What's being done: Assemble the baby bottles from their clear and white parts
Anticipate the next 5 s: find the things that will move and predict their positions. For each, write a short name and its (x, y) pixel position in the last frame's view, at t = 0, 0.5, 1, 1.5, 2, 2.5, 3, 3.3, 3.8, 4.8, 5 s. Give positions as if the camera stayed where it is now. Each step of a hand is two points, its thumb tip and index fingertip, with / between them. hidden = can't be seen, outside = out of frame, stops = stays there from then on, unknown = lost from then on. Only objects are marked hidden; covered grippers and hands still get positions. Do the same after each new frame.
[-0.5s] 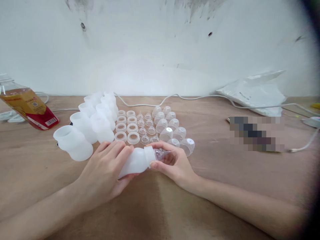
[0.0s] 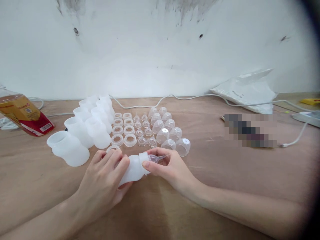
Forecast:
white baby bottle with collar and clear nipple: (131, 169) (117, 168) (112, 162) (112, 162) (115, 163) (118, 165) (120, 166) (121, 165) (123, 165) (121, 174) (121, 176)
clear dome bottle cap: (183, 147) (184, 147) (156, 143) (146, 156) (150, 139) (149, 138) (145, 142) (145, 142) (144, 143) (142, 149) (145, 153)
left hand: (126, 170)/(128, 166) (123, 174)/(122, 155) (112, 158)/(118, 155) (112, 156)/(119, 155) (115, 158)/(122, 154) (118, 163)/(125, 155) (123, 165)/(128, 159) (127, 161)/(129, 158) (127, 165)/(128, 159) (124, 173)/(128, 167) (125, 175)/(129, 168)
right hand: (141, 163)/(142, 157) (184, 148)/(183, 137) (170, 138)/(162, 132) (155, 150)/(148, 145) (155, 137)/(153, 125) (152, 140)/(151, 128) (149, 149)/(144, 126) (150, 145)/(147, 131) (149, 149)/(145, 131) (146, 162)/(140, 139) (147, 165)/(139, 145)

